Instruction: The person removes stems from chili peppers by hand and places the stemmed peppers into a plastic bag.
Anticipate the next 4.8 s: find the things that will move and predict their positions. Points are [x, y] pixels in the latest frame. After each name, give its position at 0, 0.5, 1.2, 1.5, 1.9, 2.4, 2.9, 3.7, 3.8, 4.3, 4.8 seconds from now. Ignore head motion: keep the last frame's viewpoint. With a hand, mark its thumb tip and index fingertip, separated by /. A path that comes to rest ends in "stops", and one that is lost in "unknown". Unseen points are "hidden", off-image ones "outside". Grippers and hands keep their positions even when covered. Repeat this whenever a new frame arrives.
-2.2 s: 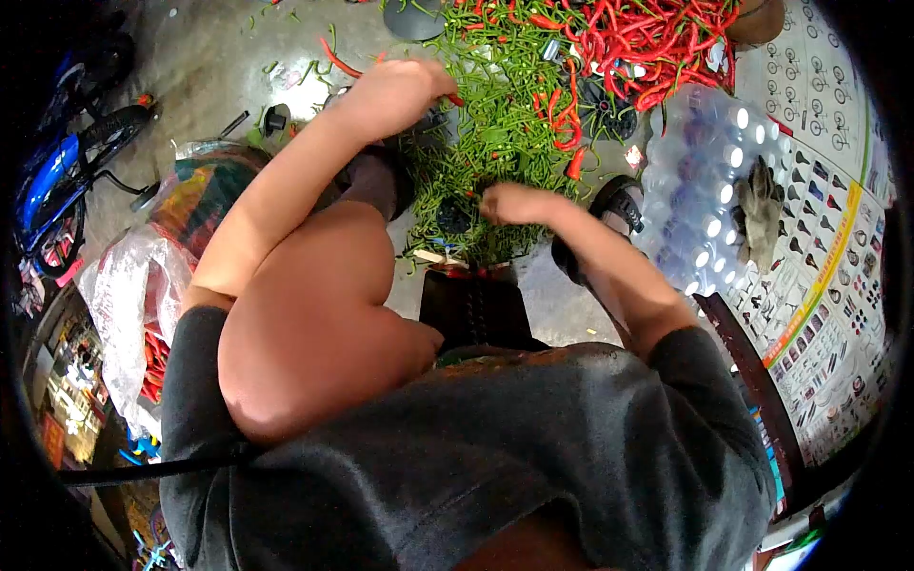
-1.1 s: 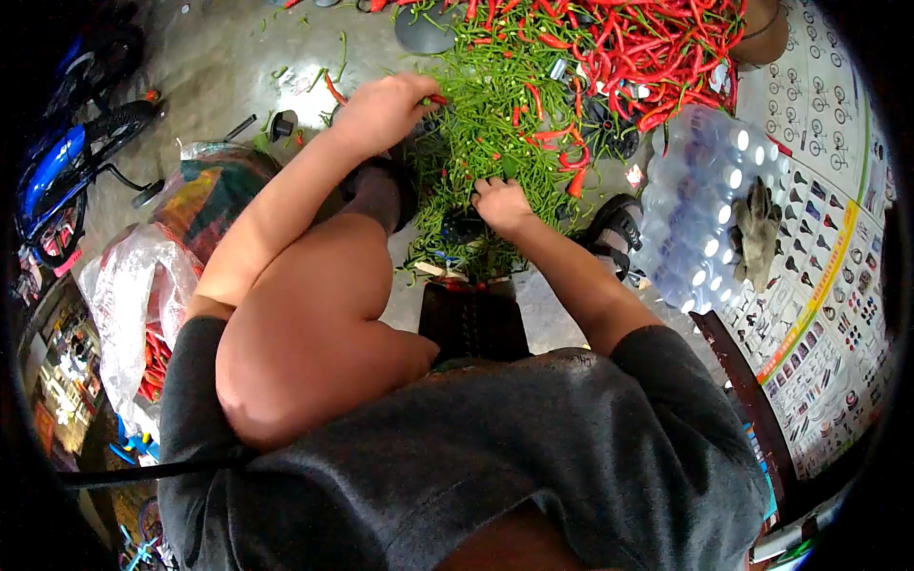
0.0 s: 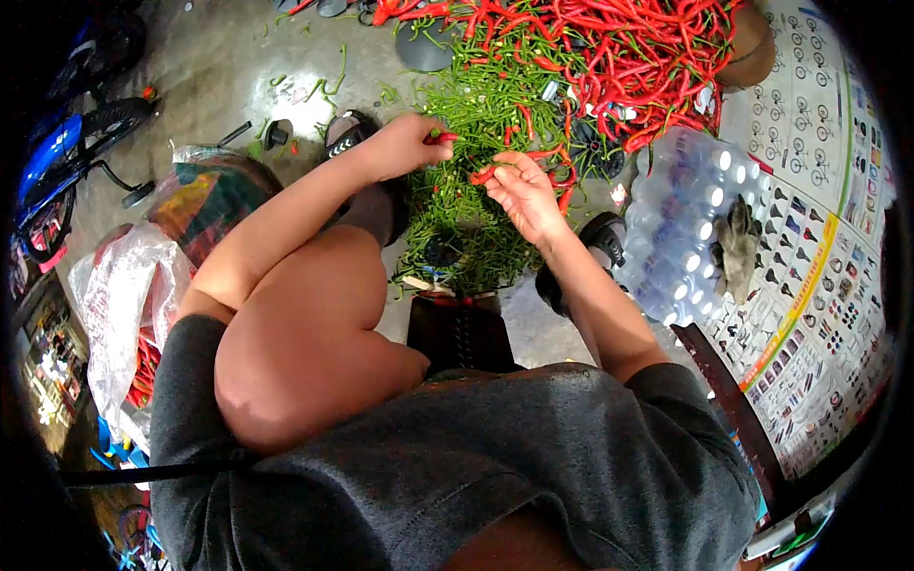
bunch of red chili peppers: [443, 138] [445, 155] [446, 134] [450, 134] [445, 136] [435, 132] [439, 158] [448, 157] [445, 163] [422, 127] [428, 142]
curled red chili pepper: [570, 178] [570, 178] [570, 178] [570, 178] [570, 178] [570, 178] [570, 178] [570, 178] [570, 178] [545, 159] [520, 140]
left hand: [449, 154]/[440, 148] [446, 179]/[440, 167] [451, 152]/[446, 143] [456, 149]/[451, 144] [450, 150]/[444, 145] [445, 145]/[443, 143] [458, 137]/[467, 145] [470, 162]/[468, 168] [471, 167]/[470, 176] [453, 138]/[441, 132] [450, 116]/[456, 134]
right hand: [501, 169]/[496, 158] [529, 168]/[535, 155] [552, 173]/[553, 169] [534, 171]/[537, 161] [487, 160]/[506, 149] [476, 163]/[486, 148] [446, 185]/[447, 170] [484, 180]/[486, 176] [483, 187]/[482, 183] [526, 131]/[532, 134] [537, 159]/[542, 148]

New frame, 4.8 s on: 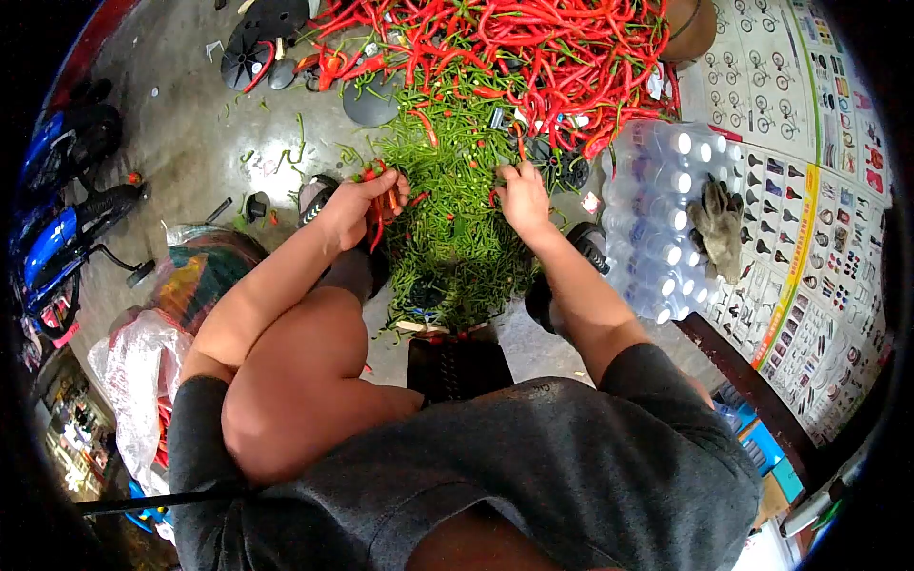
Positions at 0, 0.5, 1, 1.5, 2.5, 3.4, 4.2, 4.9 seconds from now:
bunch of red chili peppers: [380, 200] [396, 204] [381, 175] [392, 178] [385, 168] [396, 174] [401, 199] [383, 167]
short thick orange-red chili pepper: [538, 223] [538, 223] [538, 223] [538, 223] [448, 169] [419, 185] hidden hidden
curled red chili pepper: [435, 187] [402, 184] hidden hidden hidden hidden hidden hidden
left hand: [395, 171]/[404, 186] [422, 198]/[424, 194] [403, 175]/[398, 169] [418, 175]/[408, 170] [416, 159]/[418, 150] [421, 162]/[423, 172] [419, 217]/[414, 203] [398, 161]/[395, 154]
right hand: [497, 188]/[500, 176] [418, 185]/[411, 176] [409, 200]/[399, 216] [414, 202]/[417, 212] [438, 182]/[466, 173] [434, 156]/[443, 152] [432, 203]/[433, 202] [413, 195]/[411, 191]

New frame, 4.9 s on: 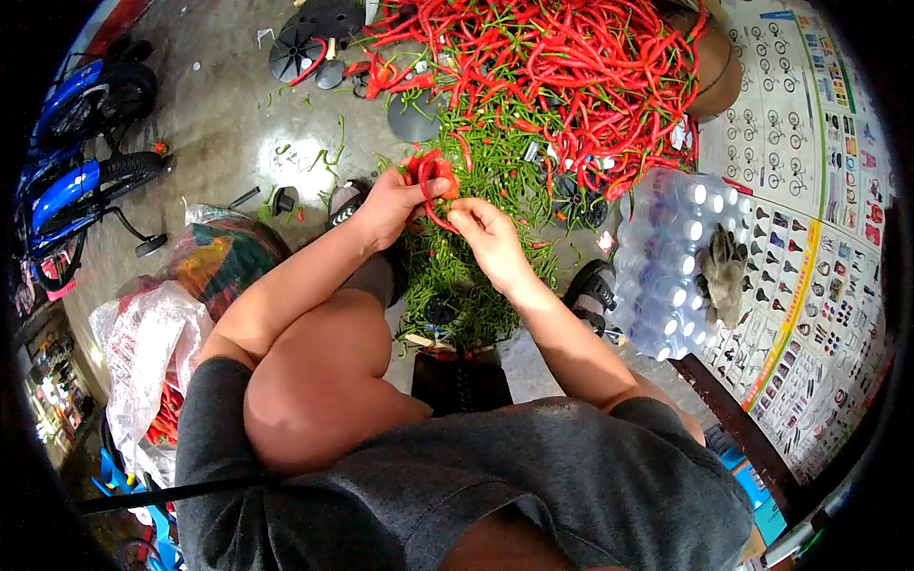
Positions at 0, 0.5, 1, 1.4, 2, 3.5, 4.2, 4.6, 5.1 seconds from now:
bunch of red chili peppers: [431, 183] [424, 196] [417, 203] [417, 200] [425, 192] [412, 185] [388, 178] [368, 171] [373, 179]
slender orange-red chili pepper: hidden hidden hidden hidden hidden [476, 169] [412, 190] hidden hidden
left hand: [447, 180]/[442, 172] [441, 179]/[438, 182] [438, 196]/[435, 200] [446, 206]/[441, 200] [450, 182]/[443, 181] [438, 191]/[435, 182] [407, 167]/[403, 165] [380, 160]/[381, 154] [392, 177]/[391, 163]
right hand: [454, 214]/[451, 209] [446, 219]/[449, 215] [511, 177]/[523, 182] [493, 182]/[503, 178] [464, 229]/[472, 220] [469, 208]/[473, 211] [431, 251]/[425, 252] [468, 176]/[463, 166] [468, 191]/[472, 182]

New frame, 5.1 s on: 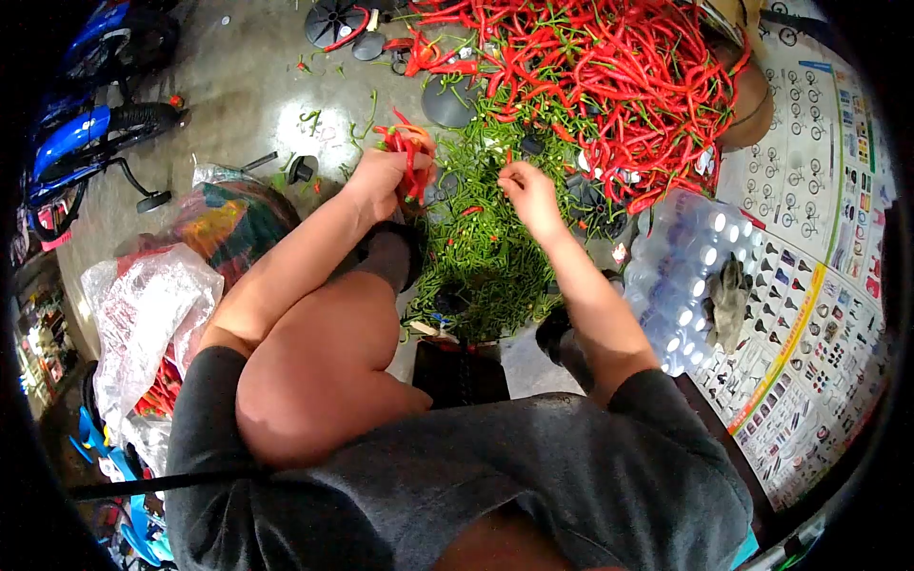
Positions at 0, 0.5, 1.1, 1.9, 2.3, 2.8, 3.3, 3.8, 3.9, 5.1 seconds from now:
bunch of red chili peppers: [411, 160] [451, 170] [434, 170] [468, 164] [469, 190] [438, 152] [424, 152] [449, 151] [443, 153] [457, 160]
small red chili pepper: [508, 160] [491, 201] hidden hidden hidden hidden hidden hidden hidden hidden
left hand: [433, 160]/[432, 146] [475, 168]/[473, 165] [457, 164]/[454, 153] [493, 151]/[488, 147] [476, 203]/[464, 194] [460, 166]/[455, 150] [451, 145]/[446, 140] [471, 138]/[461, 140] [468, 138]/[460, 137] [478, 136]/[485, 138]
right hand: [500, 185]/[504, 177] [486, 178]/[483, 181] [518, 147]/[515, 138] [502, 158]/[504, 149] [495, 181]/[493, 181] [499, 159]/[496, 161] [494, 129]/[490, 119] [484, 170]/[485, 167] [484, 169]/[483, 169] [491, 188]/[501, 186]

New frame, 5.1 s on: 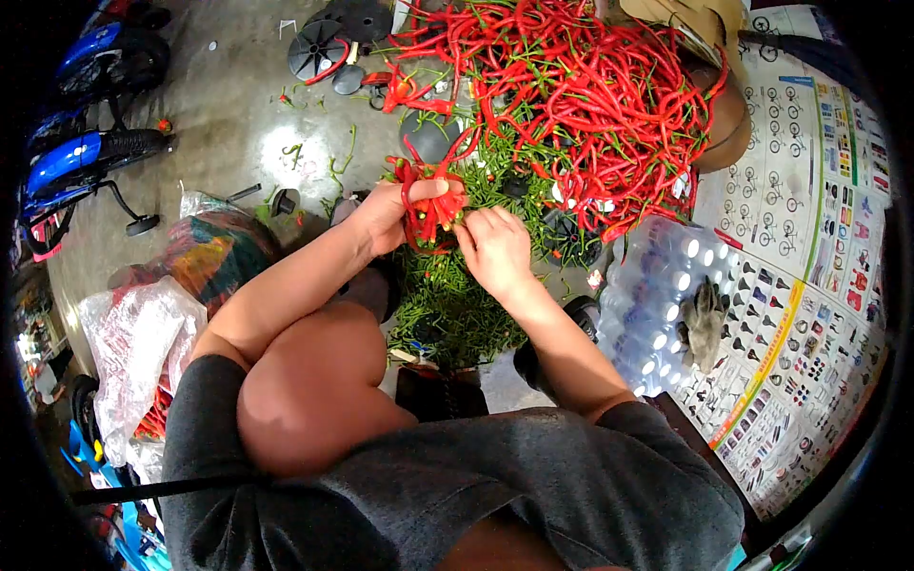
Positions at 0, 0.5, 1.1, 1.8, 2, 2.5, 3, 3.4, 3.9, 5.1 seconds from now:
bunch of red chili peppers: [427, 204] [439, 222] [424, 207] [428, 230] [425, 231] [429, 230] [431, 231] [429, 236] [390, 203] [387, 182]
left hand: [446, 182]/[454, 181] [457, 197]/[462, 202] [439, 181]/[444, 180] [449, 226]/[450, 214] [446, 225]/[450, 215] [450, 224]/[451, 216] [452, 228]/[453, 218] [444, 223]/[452, 217] [403, 180]/[411, 182] [400, 166]/[410, 150]
right hand: [461, 229]/[470, 227] [469, 261]/[461, 252] [581, 231]/[590, 234] [599, 241]/[575, 237] [609, 228]/[588, 228] [628, 236]/[630, 241] [550, 248]/[543, 255] [446, 273]/[458, 278] [429, 264]/[414, 256] [420, 190]/[421, 181]

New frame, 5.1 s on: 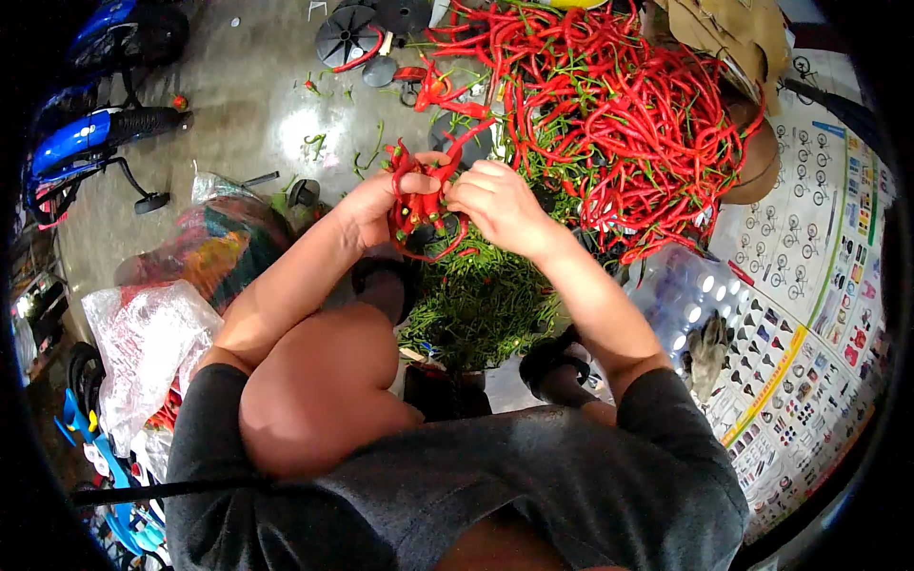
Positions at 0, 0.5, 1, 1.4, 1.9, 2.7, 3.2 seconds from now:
bunch of red chili peppers: [421, 196] [408, 189] [372, 155] [404, 191] [445, 279] outside outside
left hand: [438, 183]/[447, 163] [426, 169]/[440, 150] [378, 136]/[369, 104] [416, 170]/[412, 135] [475, 305]/[501, 182] outside outside
right hand: [455, 207]/[458, 199] [449, 190]/[445, 187] [431, 198]/[427, 194] [455, 177]/[455, 174] [518, 294]/[530, 292] outside [558, 564]/[553, 546]

